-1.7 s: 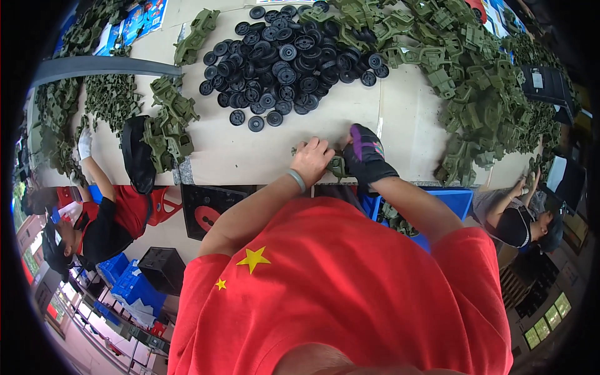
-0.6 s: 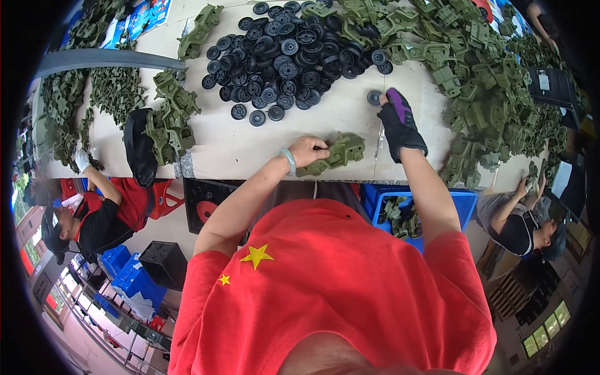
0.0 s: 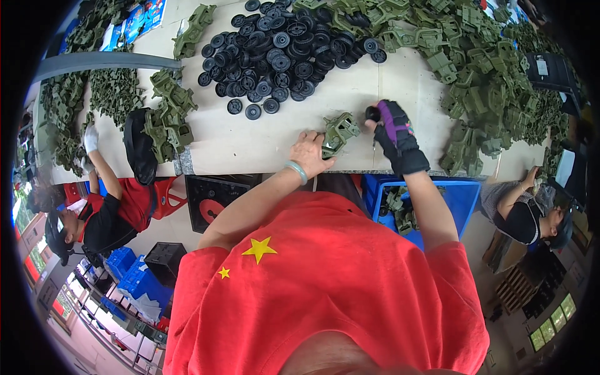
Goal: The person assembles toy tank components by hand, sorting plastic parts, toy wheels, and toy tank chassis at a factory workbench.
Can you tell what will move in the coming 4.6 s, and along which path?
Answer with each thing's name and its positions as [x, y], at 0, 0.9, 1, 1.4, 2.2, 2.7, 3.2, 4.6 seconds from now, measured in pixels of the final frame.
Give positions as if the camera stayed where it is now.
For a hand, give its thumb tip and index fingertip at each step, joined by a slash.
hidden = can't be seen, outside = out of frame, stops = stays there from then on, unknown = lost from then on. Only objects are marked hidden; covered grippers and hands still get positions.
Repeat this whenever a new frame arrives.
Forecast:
olive green toy vehicle chassis: [336, 136] [332, 146] [331, 145] [332, 147] [327, 140] [335, 147] [343, 149] [338, 150]
black toy wheel: [372, 114] hidden hidden hidden [325, 116] [325, 114] hidden hidden
black toy wheel: [379, 56] [379, 56] [379, 56] [379, 56] [377, 57] [383, 114] [385, 127] hidden
left hand: [332, 161]/[322, 137] [338, 160]/[326, 139] [337, 161]/[325, 140] [339, 162]/[327, 141] [339, 151]/[320, 144] [315, 135]/[332, 116] [325, 155]/[329, 134] [331, 155]/[336, 137]
right hand: [371, 123]/[374, 106] [331, 124]/[324, 114] [330, 124]/[324, 113] [328, 125]/[327, 116] [371, 66]/[382, 58] [393, 107]/[393, 109] [389, 136]/[390, 125] [341, 138]/[340, 129]

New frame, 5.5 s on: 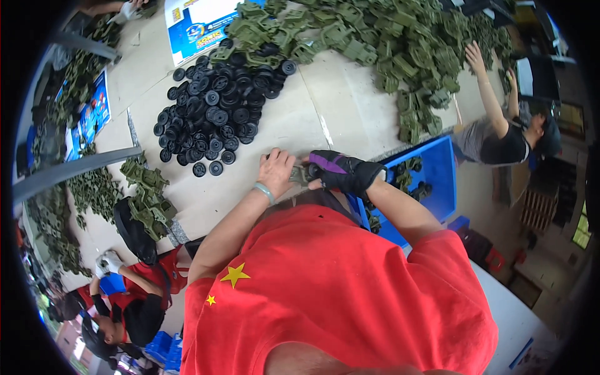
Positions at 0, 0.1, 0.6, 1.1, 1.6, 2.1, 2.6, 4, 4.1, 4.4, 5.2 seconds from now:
olive green toy vehicle chassis: [301, 173] [316, 177] [396, 191] [398, 184] [398, 184] hidden hidden hidden hidden hidden hidden
olive green toy vehicle chassis: [411, 120] [411, 120] [411, 120] [411, 120] [389, 130] [292, 153] [288, 150] [301, 176] [300, 176] [296, 179] [296, 178]
black toy wheel: [288, 67] [288, 67] [288, 67] [288, 67] [288, 67] [288, 67] [307, 98] [314, 169] [313, 169] hidden hidden
left hand: [291, 182]/[291, 160] [300, 183]/[310, 161] [326, 166]/[332, 145] [315, 181]/[322, 172] [315, 183]/[315, 168] [295, 167]/[274, 142] [290, 170]/[279, 145] [295, 183]/[289, 161] [295, 185]/[289, 163] [297, 185]/[292, 164] [297, 189]/[295, 169]
right hand: [312, 187]/[307, 161] [326, 194]/[322, 167] [403, 207]/[386, 198] [410, 185]/[421, 178] [390, 145]/[401, 137] [303, 97]/[304, 75] [312, 108]/[308, 94] [321, 177]/[316, 158] [320, 176]/[314, 157] [301, 160]/[298, 153] [302, 162]/[301, 152]

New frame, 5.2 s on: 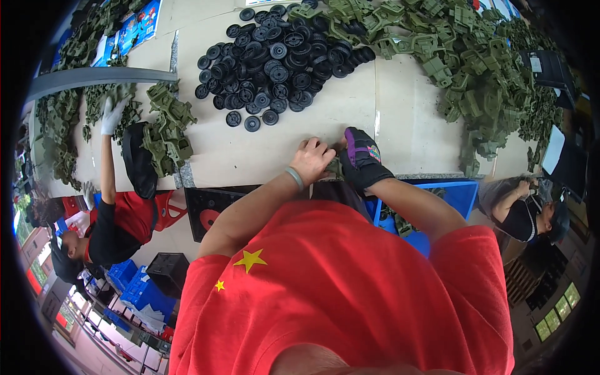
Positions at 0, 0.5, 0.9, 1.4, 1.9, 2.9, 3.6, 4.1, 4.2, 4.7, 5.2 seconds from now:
olive green toy vehicle chassis: [333, 166] [332, 157] [330, 146] [341, 145] [342, 146] [342, 142] [345, 149] [334, 151] [329, 153] [341, 141] [337, 151]
black toy wheel: hidden [349, 168] [346, 170] [345, 175] [346, 178] hidden hidden hidden [311, 160] hidden hidden
black toy wheel: hidden hidden hidden hidden [385, 116] hidden hidden [347, 127] [340, 125] [345, 123] hidden
left hand: [324, 174]/[330, 155] [313, 151]/[331, 132] [341, 153]/[301, 126] [348, 156]/[323, 119] [350, 162]/[324, 124] [345, 165]/[334, 125] [352, 168]/[342, 136] [337, 156]/[331, 128] [328, 148]/[334, 138] [328, 157]/[330, 127] [316, 165]/[334, 139]
right hand: [342, 151]/[345, 142] [352, 124]/[354, 111] [368, 70]/[366, 57] [378, 109]/[384, 108] [384, 123]/[390, 111] [352, 122]/[347, 105] [335, 123]/[338, 117] [357, 105]/[352, 101] [360, 118]/[352, 112] [362, 132]/[361, 131] [379, 108]/[381, 97]

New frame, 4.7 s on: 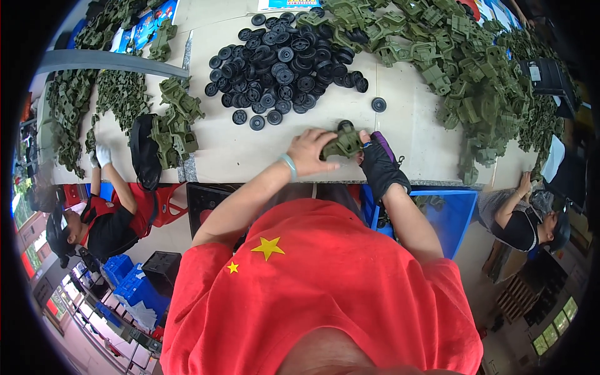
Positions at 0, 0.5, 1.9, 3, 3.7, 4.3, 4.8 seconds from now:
olive green toy vehicle chassis: [341, 144] [337, 155] [332, 158] [328, 149] [333, 142] [340, 141] [339, 143]
black toy wheel: [379, 105] [378, 106] hidden [347, 162] [341, 169] [337, 175] [338, 177]
black toy wheel: [362, 84] [362, 84] [362, 84] [362, 84] [382, 128] [375, 135] [350, 141]
left hand: [328, 159]/[330, 130] [316, 168]/[335, 142] [323, 164]/[323, 148] [308, 141]/[322, 117] [342, 155]/[319, 119] [345, 159]/[324, 127] [347, 160]/[327, 131]
right hand: [361, 135]/[360, 135] [379, 113]/[380, 103] [341, 144]/[337, 136] [349, 117]/[355, 115] [384, 127]/[388, 122] [374, 145]/[376, 133] [356, 149]/[349, 131]

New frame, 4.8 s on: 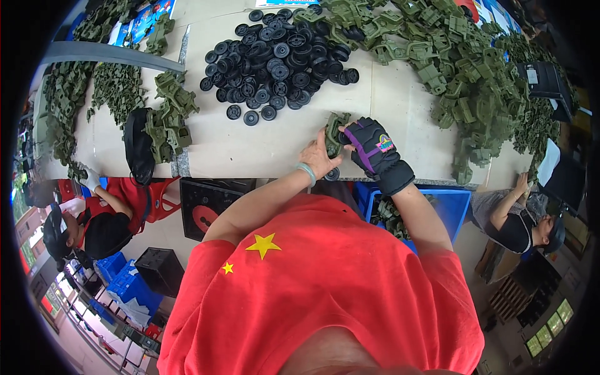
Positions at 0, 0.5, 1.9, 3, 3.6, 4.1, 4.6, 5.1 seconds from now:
olive green toy vehicle chassis: [334, 140] [334, 139] [327, 149] [328, 137] [415, 215] hidden hidden hidden
olive green toy vehicle chassis: hidden hidden hidden hidden hidden [498, 128] [483, 106] [324, 139]
black toy wheel: [332, 173] [332, 172] hidden [319, 157] hidden hidden hidden hidden
black toy wheel: [344, 137] [343, 132] hidden [331, 114] hidden hidden hidden hidden
left hand: [341, 157]/[322, 127] [343, 157]/[323, 127] [335, 164]/[319, 144] [332, 140]/[329, 126] [358, 197]/[363, 183] [333, 178]/[335, 166] [356, 157]/[355, 146] [318, 142]/[316, 125]
right hand: [350, 145]/[344, 127] [346, 142]/[344, 122] [322, 122]/[323, 110] [358, 141]/[354, 135] [418, 228]/[431, 213] [491, 126]/[512, 121] [465, 120]/[483, 98] [354, 100]/[359, 78]

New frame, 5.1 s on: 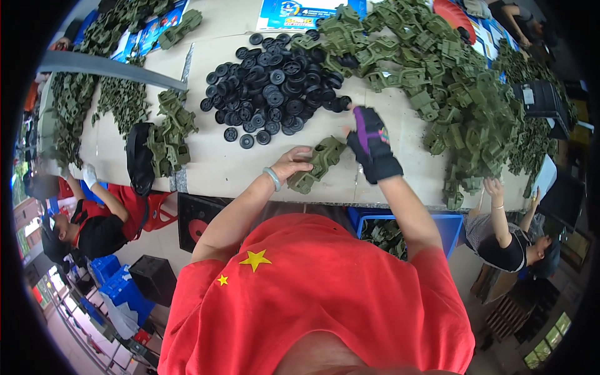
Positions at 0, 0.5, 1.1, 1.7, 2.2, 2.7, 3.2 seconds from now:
olive green toy vehicle chassis: [317, 164] [316, 172] [324, 164] [324, 170] [326, 168] [321, 178] [323, 175]
black toy wheel: [344, 102] [363, 134] [368, 159] [336, 168] [338, 164] hidden hidden
left hand: [311, 167]/[311, 149] [307, 171]/[312, 157] [317, 185]/[316, 148] [330, 185]/[316, 149] stops
right hand: [346, 128]/[352, 106] [366, 135]/[364, 130] [369, 169]/[370, 156] [338, 176]/[338, 156] [342, 152]/[347, 133] [321, 141]/[329, 135] [326, 136]/[333, 128]

